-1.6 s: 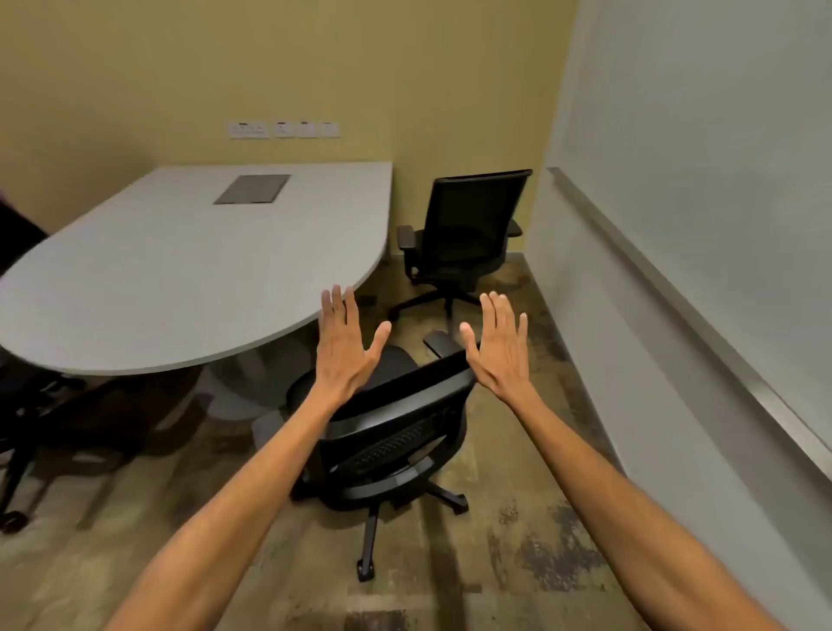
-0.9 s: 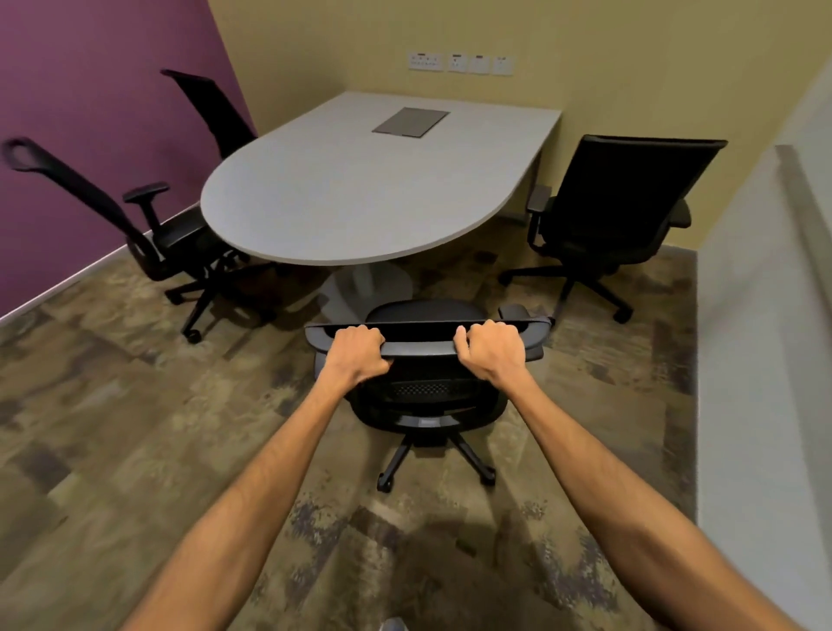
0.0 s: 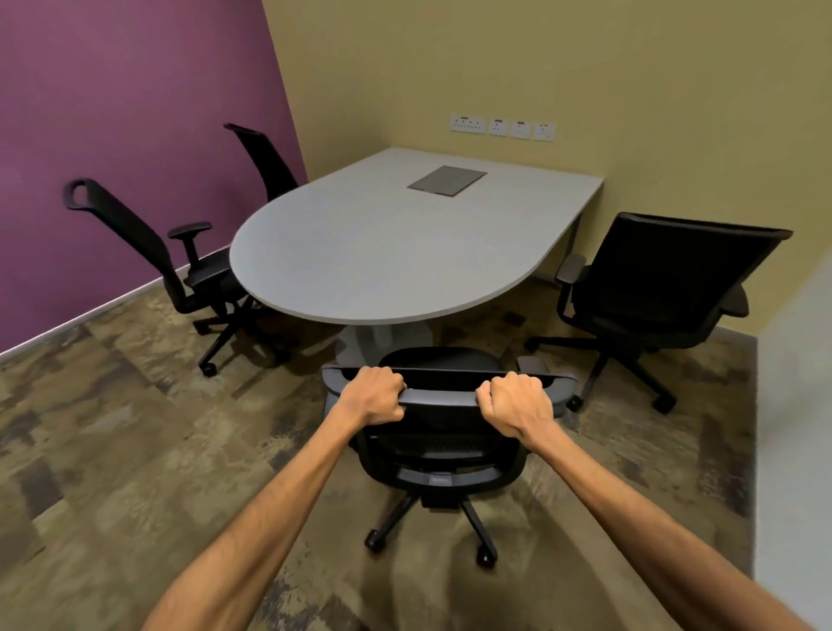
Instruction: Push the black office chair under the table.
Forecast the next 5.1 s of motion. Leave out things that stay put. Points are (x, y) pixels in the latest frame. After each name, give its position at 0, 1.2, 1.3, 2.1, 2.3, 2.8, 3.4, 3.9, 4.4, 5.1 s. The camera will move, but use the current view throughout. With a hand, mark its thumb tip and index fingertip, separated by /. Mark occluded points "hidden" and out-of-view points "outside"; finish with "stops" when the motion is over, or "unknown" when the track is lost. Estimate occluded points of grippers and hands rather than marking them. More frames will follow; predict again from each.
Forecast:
black office chair: (442, 436) (530, 332) (529, 326) (530, 301) (529, 300) (510, 290) (514, 291) (508, 287) stops
black office chair: (663, 293) (663, 293) (663, 293) (663, 293) (663, 293) (663, 293) (663, 293) (663, 293) (656, 280) (647, 277)
left hand: (397, 402)/(391, 401) (526, 296)/(515, 298) (525, 289)/(514, 290) (540, 255)/(536, 256) (543, 254)/(534, 257) (530, 236)/(522, 238) (563, 221)/(543, 220) (643, 187)/(627, 177) (694, 214)/(682, 203) (659, 215)/(651, 219)
right hand: (486, 382)/(509, 408) (584, 265)/(607, 274) (582, 257)/(604, 267) (583, 222)/(598, 234) (584, 220)/(601, 232) (563, 204)/(576, 212) (574, 195)/(582, 207) (679, 171)/(681, 170) (735, 220)/(738, 210) (717, 221)/(714, 224)

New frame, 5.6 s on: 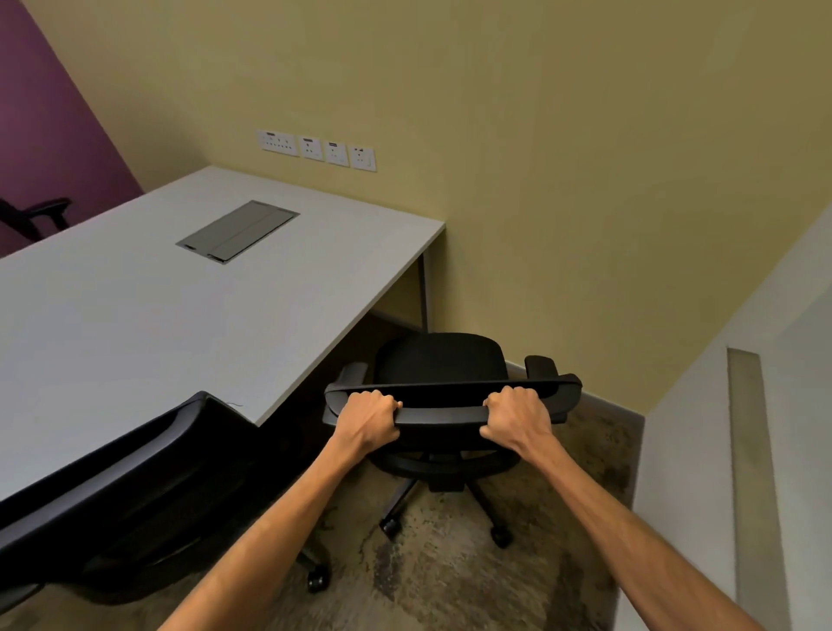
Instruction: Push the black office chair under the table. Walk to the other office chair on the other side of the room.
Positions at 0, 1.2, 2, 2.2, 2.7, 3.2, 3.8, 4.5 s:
black office chair: (445, 429) (437, 323) (440, 274) (434, 268) (422, 254) (429, 240) (429, 240) hidden
left hand: (397, 413)/(389, 415) (407, 323)/(400, 328) (415, 277)/(412, 284) (412, 270)/(407, 279) (410, 252)/(397, 270) (360, 226)/(329, 234) (258, 247)/(194, 265) outside
right hand: (488, 418)/(491, 410) (465, 296)/(464, 295) (454, 248)/(456, 250) (447, 246)/(441, 248) (427, 236)/(432, 239) (401, 208)/(398, 202) (273, 189)/(245, 168) outside

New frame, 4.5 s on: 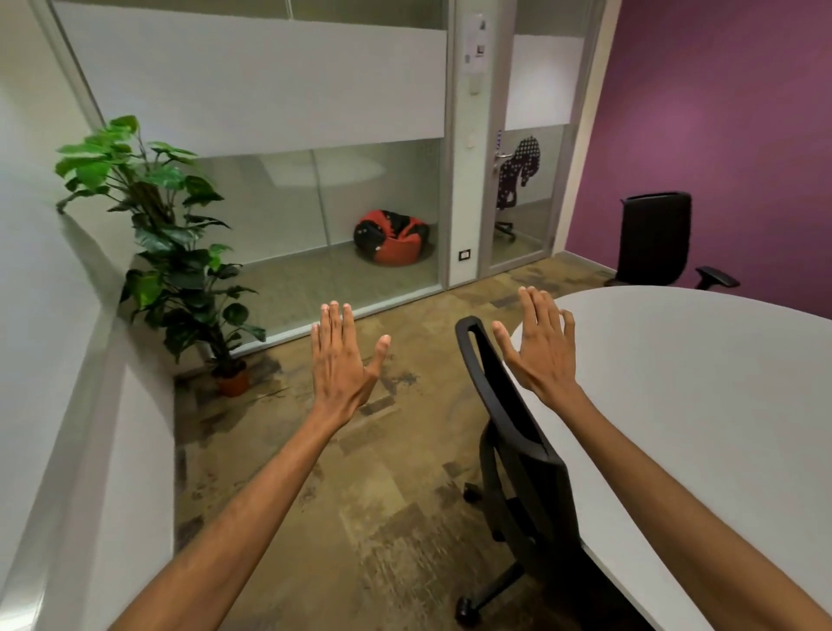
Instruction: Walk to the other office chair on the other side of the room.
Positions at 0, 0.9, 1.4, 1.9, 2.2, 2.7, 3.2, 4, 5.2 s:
left hand: (383, 339)/(343, 306) (343, 241)/(315, 226) (355, 212)/(333, 198) (372, 192)/(354, 181) (396, 178)/(382, 168) (438, 163)/(426, 155) (477, 155)/(470, 148) (558, 156)/(559, 148) (643, 177)/(664, 172)
right hand: (499, 323)/(525, 293) (414, 234)/(431, 219) (408, 206)/(424, 196) (414, 190)/(428, 183) (434, 177)/(448, 171) (473, 162)/(487, 158) (510, 155)/(524, 152) (591, 152)/(605, 151) (643, 177)/(652, 180)

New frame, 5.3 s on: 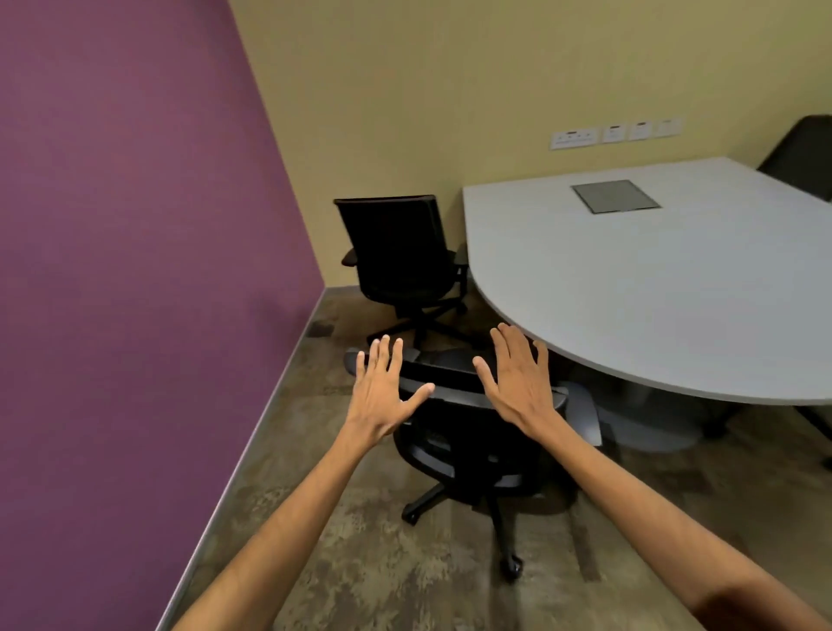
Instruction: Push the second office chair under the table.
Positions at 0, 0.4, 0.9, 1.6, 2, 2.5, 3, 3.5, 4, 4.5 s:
black office chair: (465, 432) (464, 430) (459, 412) (475, 372) (481, 364) (486, 363) (523, 360) (527, 353) (526, 344) (602, 401)
left hand: (431, 384)/(398, 341) (421, 398)/(382, 383) (389, 343)/(385, 341) (419, 290)/(413, 289) (429, 280)/(423, 280) (435, 278)/(430, 278) (473, 273)/(470, 271) (482, 266)/(478, 267) (463, 267)/(470, 250) (366, 225)/(363, 210)
right hand: (482, 358)/(498, 334) (482, 363)/(498, 392) (447, 364)/(451, 389) (456, 305)/(450, 325) (465, 292)/(459, 314) (468, 294)/(458, 307) (525, 288)/(519, 308) (536, 276)/(531, 297) (516, 269)/(517, 284) (428, 230)/(443, 231)

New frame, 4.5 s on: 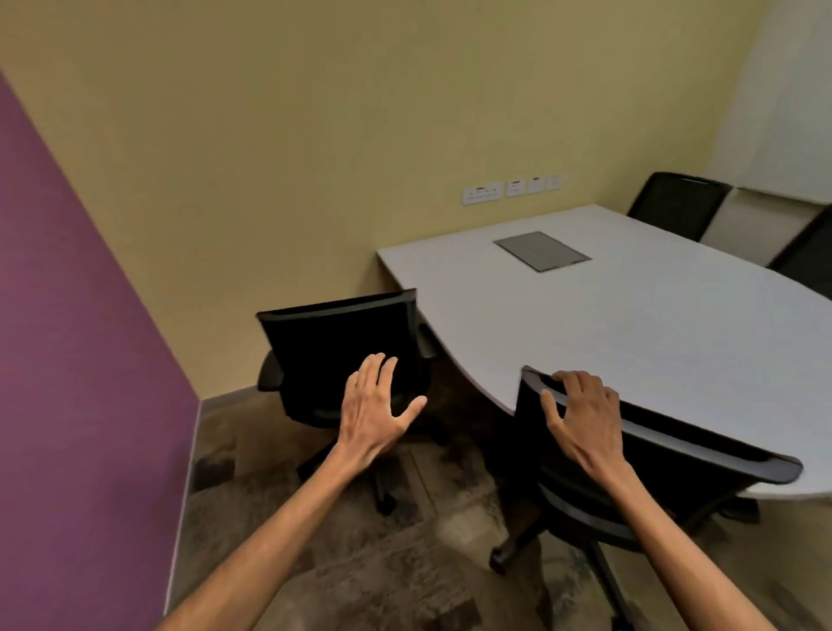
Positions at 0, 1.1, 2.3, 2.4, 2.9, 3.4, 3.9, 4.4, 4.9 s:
black office chair: (341, 362) (354, 361) (348, 351) (348, 348) (358, 329) (369, 323) (373, 319) (385, 307) (402, 304)
left hand: (422, 398)/(392, 361) (302, 320)/(286, 304) (273, 295)/(269, 295) (272, 292)/(269, 293) (293, 269)/(290, 269) (306, 257)/(308, 260) (318, 246)/(320, 248) (344, 235)/(344, 237) (360, 235)/(358, 235)
right hand: (547, 393)/(556, 384) (356, 313)/(364, 297) (330, 299)/(336, 300) (328, 297)/(336, 298) (336, 277)/(342, 277) (342, 268)/(347, 267) (333, 261)/(338, 265) (345, 249)/(343, 248) (367, 249)/(366, 249)

